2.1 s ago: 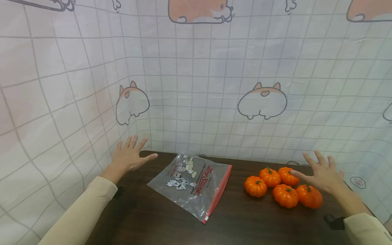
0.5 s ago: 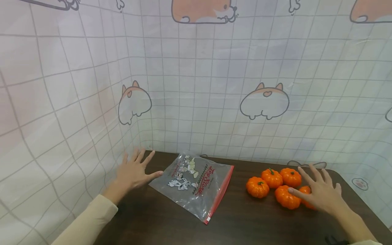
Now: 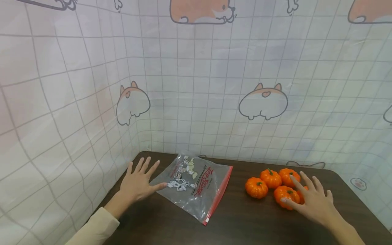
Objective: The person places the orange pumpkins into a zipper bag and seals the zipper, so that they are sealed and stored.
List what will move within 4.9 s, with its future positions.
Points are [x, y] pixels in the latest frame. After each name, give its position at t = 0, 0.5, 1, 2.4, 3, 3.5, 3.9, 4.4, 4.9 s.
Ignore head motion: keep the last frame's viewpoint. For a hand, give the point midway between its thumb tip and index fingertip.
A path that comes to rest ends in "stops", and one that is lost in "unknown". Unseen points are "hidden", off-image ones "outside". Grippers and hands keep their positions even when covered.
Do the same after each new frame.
clear printed zipper bag with red zip: [193, 186] [193, 186] [193, 186] [193, 184] [193, 185] [192, 185] [192, 185] [192, 184] [192, 178]
small orange pumpkin: [257, 188] [257, 188] [257, 188] [250, 187] [249, 188] [248, 188] stops
left hand: [163, 170] [176, 181] [195, 182] [211, 202] [209, 206] [208, 205] [209, 205] [206, 204] [206, 192]
right hand: [282, 183] [271, 188] [259, 184] [246, 183] [243, 184] [243, 185] [243, 185] [243, 185] [239, 183]

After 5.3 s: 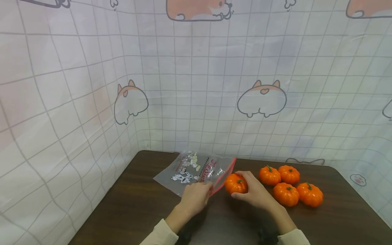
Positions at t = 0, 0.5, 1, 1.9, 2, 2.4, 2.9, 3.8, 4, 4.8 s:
clear printed zipper bag with red zip: [197, 174] [198, 173] [199, 171] [205, 169] [206, 169] [208, 169] [213, 172] [223, 175] stops
small orange pumpkin: [236, 185] [231, 190] [226, 195] [226, 192] [226, 192] [226, 190] [228, 187] [233, 188] [234, 188] [230, 189]
left hand: [209, 188] [212, 186] [213, 184] [218, 186] [218, 186] [219, 188] [222, 191] [217, 190] [216, 190] [215, 184]
right hand: [231, 181] [226, 186] [220, 191] [221, 187] [221, 187] [221, 189] [223, 187] [228, 185] [229, 184] [229, 190]

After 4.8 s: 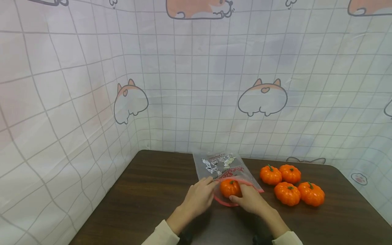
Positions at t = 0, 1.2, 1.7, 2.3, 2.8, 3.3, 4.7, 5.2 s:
small orange pumpkin: [287, 194] [287, 194] [287, 194] [285, 193] [281, 194] [279, 195] [278, 189] [276, 186]
right hand: [230, 189] [264, 170] [278, 175] [280, 183] [277, 189] [275, 190] [273, 183] [271, 180]

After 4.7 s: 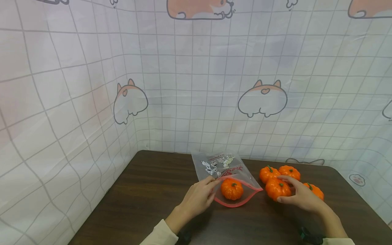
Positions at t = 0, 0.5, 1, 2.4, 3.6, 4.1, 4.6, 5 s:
small orange pumpkin: [278, 190] [276, 187] [271, 185] [251, 197] [241, 204] [238, 203] [234, 202] [231, 200]
right hand: [273, 184] [271, 181] [267, 180] [248, 192] [237, 197] [234, 197] [230, 195] [227, 194]

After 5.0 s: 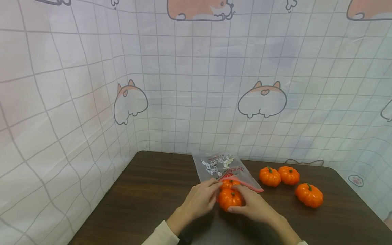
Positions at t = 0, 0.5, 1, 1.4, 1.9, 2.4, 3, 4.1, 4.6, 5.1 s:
small orange pumpkin: [230, 185] [229, 181] [229, 178] stops
small orange pumpkin: [230, 200] [228, 196] [226, 193] [225, 193] [224, 191] stops
right hand: [227, 194] [225, 191] [225, 189] [225, 189] [224, 187] [224, 186] [228, 189] [256, 167] [268, 169] [265, 175]

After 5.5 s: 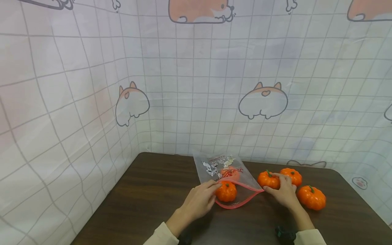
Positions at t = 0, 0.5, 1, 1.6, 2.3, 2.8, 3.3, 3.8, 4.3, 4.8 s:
small orange pumpkin: [269, 181] [269, 182] [272, 183] [273, 178] [267, 172] [259, 170] [250, 171] [245, 172] [241, 188] [238, 202]
right hand: [265, 178] [265, 179] [268, 179] [270, 174] [265, 168] [258, 166] [249, 168] [244, 171] [240, 185] [237, 198]

